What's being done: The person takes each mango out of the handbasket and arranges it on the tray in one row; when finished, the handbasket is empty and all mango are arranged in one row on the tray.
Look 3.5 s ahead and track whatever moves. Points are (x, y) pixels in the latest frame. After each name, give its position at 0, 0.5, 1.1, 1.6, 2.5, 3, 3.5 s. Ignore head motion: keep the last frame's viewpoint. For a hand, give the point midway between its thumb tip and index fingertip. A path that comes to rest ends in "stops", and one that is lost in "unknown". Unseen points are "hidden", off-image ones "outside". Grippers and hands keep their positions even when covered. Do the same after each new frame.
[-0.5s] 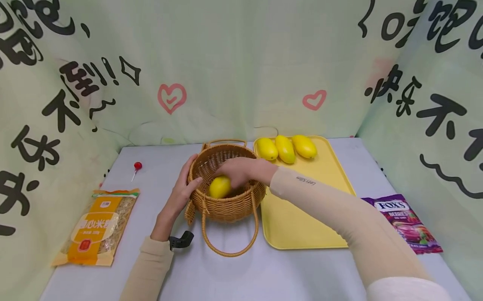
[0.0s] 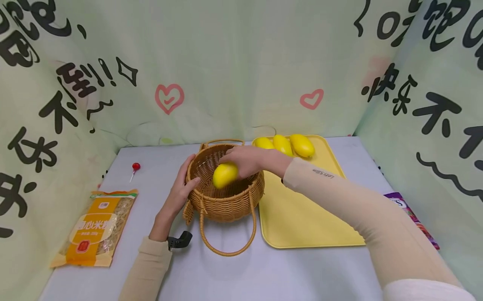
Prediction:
yellow mango: (226, 175) (231, 160) (251, 144) (271, 137) (306, 132) (317, 133) (320, 143)
right hand: (234, 170) (241, 157) (262, 142) (281, 137) (315, 132) (324, 137) (327, 144)

